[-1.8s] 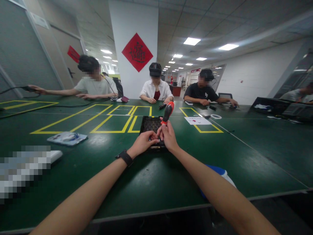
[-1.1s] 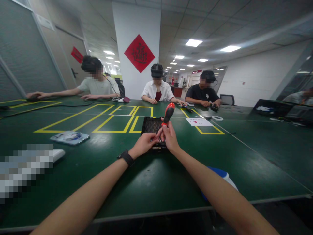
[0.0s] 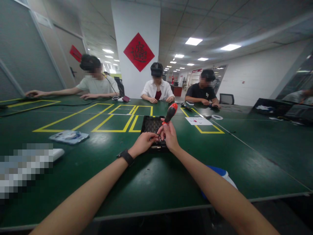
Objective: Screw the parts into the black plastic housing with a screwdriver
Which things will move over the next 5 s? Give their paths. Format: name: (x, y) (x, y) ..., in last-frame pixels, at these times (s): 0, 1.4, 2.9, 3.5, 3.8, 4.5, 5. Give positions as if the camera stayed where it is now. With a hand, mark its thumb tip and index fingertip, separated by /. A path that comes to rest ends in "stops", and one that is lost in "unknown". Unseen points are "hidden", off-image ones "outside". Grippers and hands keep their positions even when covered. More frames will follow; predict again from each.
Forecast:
red and black screwdriver: (167, 121) (173, 124) (172, 128) (173, 128) (173, 127) (173, 127) (171, 122)
left hand: (158, 139)/(160, 140) (155, 134)/(157, 133) (153, 138)/(155, 135) (151, 136)/(154, 129) stops
right hand: (166, 124)/(162, 120) (175, 120)/(170, 123) (176, 123)/(174, 126) (178, 123)/(175, 126) (177, 122)/(173, 126) (178, 121)/(173, 124) (166, 122)/(165, 123)

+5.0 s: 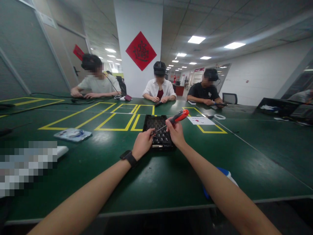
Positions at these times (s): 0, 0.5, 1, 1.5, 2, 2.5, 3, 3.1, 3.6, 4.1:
red and black screwdriver: (173, 121) (174, 125) (179, 123) (176, 123) (176, 123) (177, 122) (174, 122) (172, 122) stops
left hand: (153, 135)/(155, 130) (152, 135)/(155, 127) (155, 133)/(158, 131) (160, 135)/(158, 143) (161, 137)/(159, 144) (161, 137)/(159, 144) (165, 141)/(162, 141) stops
right hand: (167, 121)/(167, 123) (166, 123)/(162, 128) (177, 121)/(171, 131) (172, 122)/(169, 131) (171, 123)/(168, 132) (174, 121)/(169, 131) (169, 122)/(166, 128) (167, 122)/(165, 126) (168, 123)/(164, 124) (166, 126)/(164, 122)

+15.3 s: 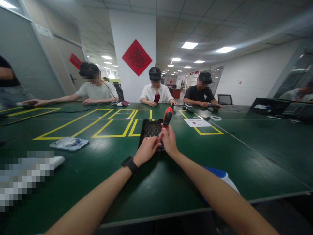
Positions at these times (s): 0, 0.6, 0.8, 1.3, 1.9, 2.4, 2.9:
red and black screwdriver: (165, 125) (165, 124) (164, 124) (166, 124) (165, 125) (166, 126) (158, 128)
left hand: (160, 144)/(159, 145) (160, 145)/(159, 146) (160, 144)/(161, 146) (161, 145)/(160, 146) (161, 144)/(159, 144) (161, 145)/(160, 144) (157, 138)/(155, 141)
right hand: (165, 129)/(162, 126) (164, 129)/(163, 127) (165, 129)/(162, 127) (165, 129)/(163, 126) (162, 129)/(162, 125) (163, 129)/(162, 124) (156, 132)/(156, 127)

